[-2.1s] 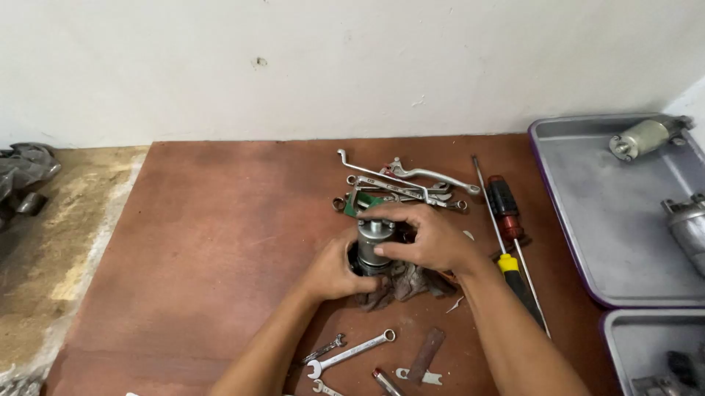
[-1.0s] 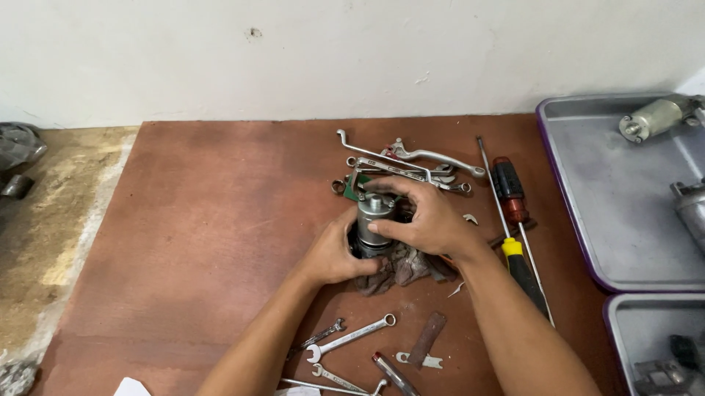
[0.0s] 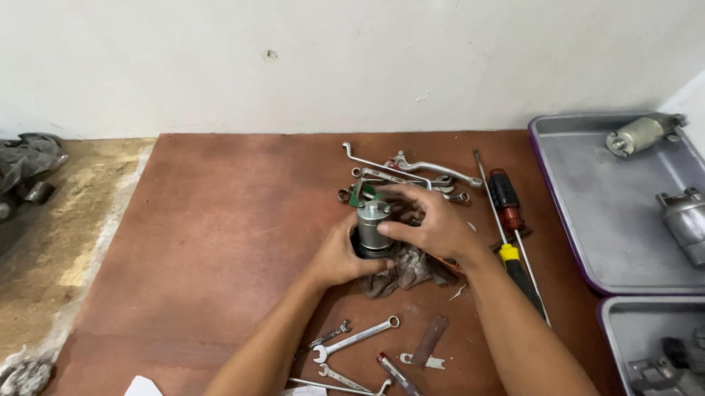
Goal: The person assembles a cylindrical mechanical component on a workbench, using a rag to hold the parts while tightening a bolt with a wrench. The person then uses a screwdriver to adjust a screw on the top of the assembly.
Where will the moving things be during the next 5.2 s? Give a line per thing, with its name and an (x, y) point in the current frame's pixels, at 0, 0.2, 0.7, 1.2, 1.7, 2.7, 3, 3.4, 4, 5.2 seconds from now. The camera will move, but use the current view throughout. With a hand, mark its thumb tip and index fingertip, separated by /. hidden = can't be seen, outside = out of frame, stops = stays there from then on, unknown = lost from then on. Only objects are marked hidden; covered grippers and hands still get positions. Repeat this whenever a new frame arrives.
silver cylindrical motor body with shaft: (373, 224) (375, 225) (369, 227) (354, 210) (348, 210) (351, 213) (353, 214) (359, 213) (356, 210) (352, 219)
dark gray motor end housing: (372, 253) (373, 253) (373, 259) (366, 242) (361, 241) (362, 246) (360, 246) (363, 245) (354, 242) (353, 250)
dirty gray rag: (399, 273) (399, 273) (399, 273) (377, 286) (370, 293) (371, 294) (371, 293) (368, 290) (357, 287) (370, 283)
left hand: (392, 269)/(382, 231) (392, 266)/(379, 231) (364, 228)/(374, 213) (338, 205)/(354, 211) (334, 199)/(355, 211) (334, 210)/(358, 210) (338, 212)/(360, 207) (351, 218)/(361, 204) (350, 213)/(360, 205) (337, 211)/(361, 212)
right hand: (382, 229)/(379, 188) (388, 231)/(388, 196) (384, 275)/(391, 239) (361, 259)/(377, 242) (346, 255)/(366, 229) (387, 239)/(377, 215) (368, 256)/(377, 218) (354, 263)/(384, 235) (366, 254)/(369, 237) (366, 262)/(381, 240)

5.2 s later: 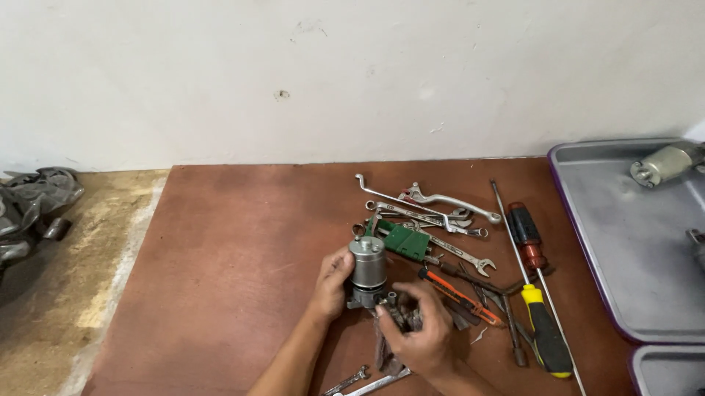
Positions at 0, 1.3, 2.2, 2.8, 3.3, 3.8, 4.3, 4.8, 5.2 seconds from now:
silver cylindrical motor body with shaft: (368, 262) (370, 266) (370, 265) (370, 259) (370, 259) (374, 266) stops
left hand: (352, 256)/(376, 252) (351, 257)/(373, 261) (352, 253)/(378, 258) (351, 250)/(378, 252) (352, 249)/(379, 252) (359, 261)/(381, 257) (358, 279)/(381, 259) (366, 278)/(376, 257) (369, 276)/(370, 256)
right hand: (383, 309)/(398, 287) (363, 314)/(392, 289) (377, 312)/(380, 280) (368, 313)/(396, 273) (373, 315)/(387, 280) (377, 319)/(386, 279) (376, 319)/(383, 276) (372, 316)/(388, 283) (371, 316)/(388, 283)

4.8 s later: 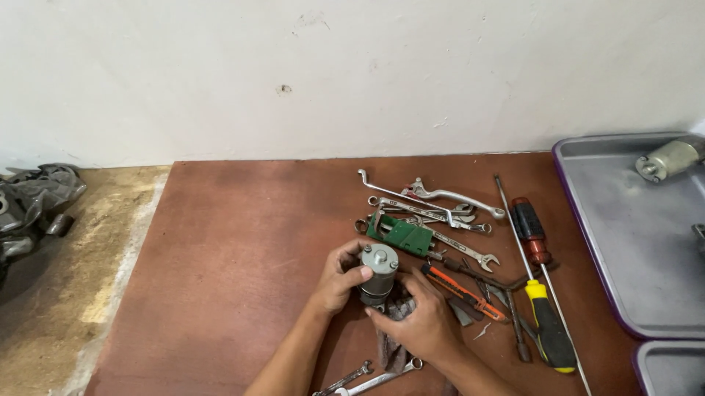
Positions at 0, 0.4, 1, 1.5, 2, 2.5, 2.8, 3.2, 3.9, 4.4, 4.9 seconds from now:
silver cylindrical motor body with shaft: (379, 268) (376, 265) (377, 266) (372, 262) (340, 243) (348, 251) (346, 253) (342, 249) (339, 251) (346, 250) (344, 243)
dark gray motor end housing: (376, 301) (375, 299) (376, 299) (373, 296) (348, 276) (358, 286) (359, 286) (358, 280) stops
dirty gray rag: (392, 345) (395, 346) (395, 347) (397, 347) (387, 348) (375, 362) stops
left hand: (367, 274)/(378, 252) (370, 272)/(372, 251) (372, 274)/(372, 252) (364, 267)/(368, 248) (314, 229)/(353, 228) (328, 244)/(367, 238) (326, 245)/(363, 244) (320, 239)/(353, 232) (316, 241)/(350, 239) (325, 236)/(353, 240) (324, 229)/(347, 220)
right hand: (374, 312)/(390, 279) (373, 312)/(389, 279) (375, 311)/(389, 278) (371, 312)/(391, 276) (356, 310)/(380, 256) (347, 310)/(374, 264) (350, 307)/(373, 264) (346, 300)/(366, 263) (345, 280)/(364, 266) (351, 279)/(365, 270) (345, 277)/(355, 271)

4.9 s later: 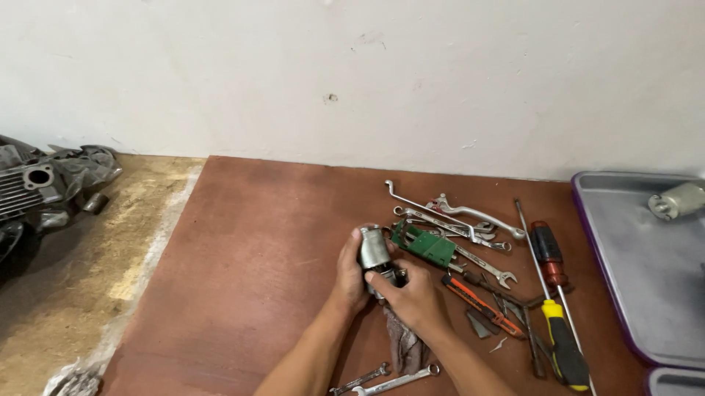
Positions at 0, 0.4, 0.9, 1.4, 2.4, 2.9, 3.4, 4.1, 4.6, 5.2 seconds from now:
silver cylindrical motor body with shaft: (372, 247) (359, 237) (357, 237) (356, 238) (360, 240) (375, 249) (386, 255) (396, 257) (402, 263) (404, 263)
dark gray motor end housing: (384, 280) (388, 304) (395, 301) (408, 293) (404, 297) (396, 303) (400, 304) (408, 298) (412, 301) (413, 302)
left hand: (355, 232)/(376, 226) (337, 222)/(366, 222) (332, 222)/(365, 222) (332, 224)/(361, 220) (336, 224)/(364, 223) (354, 232)/(375, 227) (372, 242)/(381, 230) (381, 244)/(392, 231) (392, 255)/(400, 235) (394, 256)/(400, 236)
right hand: (372, 280)/(379, 275) (373, 299)/(377, 300) (393, 327)/(393, 281) (390, 318)/(398, 267) (403, 319)/(408, 268) (390, 321)/(408, 290) (394, 317)/(418, 289) (398, 310)/(425, 278) stops

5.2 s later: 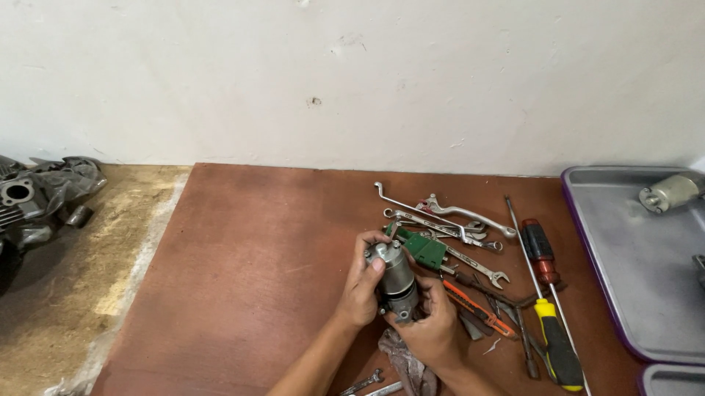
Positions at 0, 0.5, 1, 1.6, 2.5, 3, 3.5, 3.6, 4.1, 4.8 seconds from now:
left hand: (382, 260)/(388, 239) (385, 262)/(389, 240) (384, 262)/(389, 240) (385, 265)/(392, 243) (390, 264)/(384, 241) (369, 251)/(381, 233) (400, 278)/(393, 225) (397, 272)/(393, 228) (405, 275)/(400, 243) (390, 263)/(389, 230)

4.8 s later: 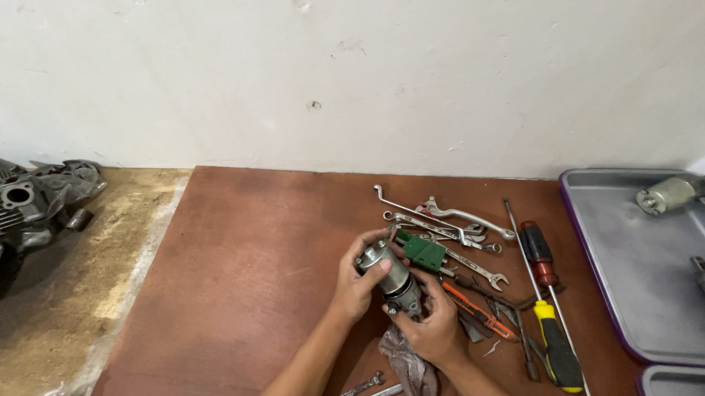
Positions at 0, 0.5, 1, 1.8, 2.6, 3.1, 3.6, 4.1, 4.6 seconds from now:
dark gray motor end housing: (404, 300) (408, 300) (405, 302) (404, 301) (401, 302) (402, 298) (400, 298) (396, 306) (394, 311)
left hand: (390, 264)/(389, 231) (390, 269)/(396, 240) (386, 269)/(391, 244) (388, 264)/(389, 245) (388, 269)/(393, 253) (391, 265)/(392, 247) (395, 272)/(393, 251) (400, 295)/(391, 255) (398, 298)/(393, 264)
right hand: (390, 312)/(406, 274) (394, 313)/(403, 274) (393, 317)/(399, 281) (389, 313)/(402, 271) (383, 316)/(394, 275) (385, 313)/(399, 272) (383, 313)/(397, 273) (377, 319)/(400, 275) (376, 322)/(401, 272)

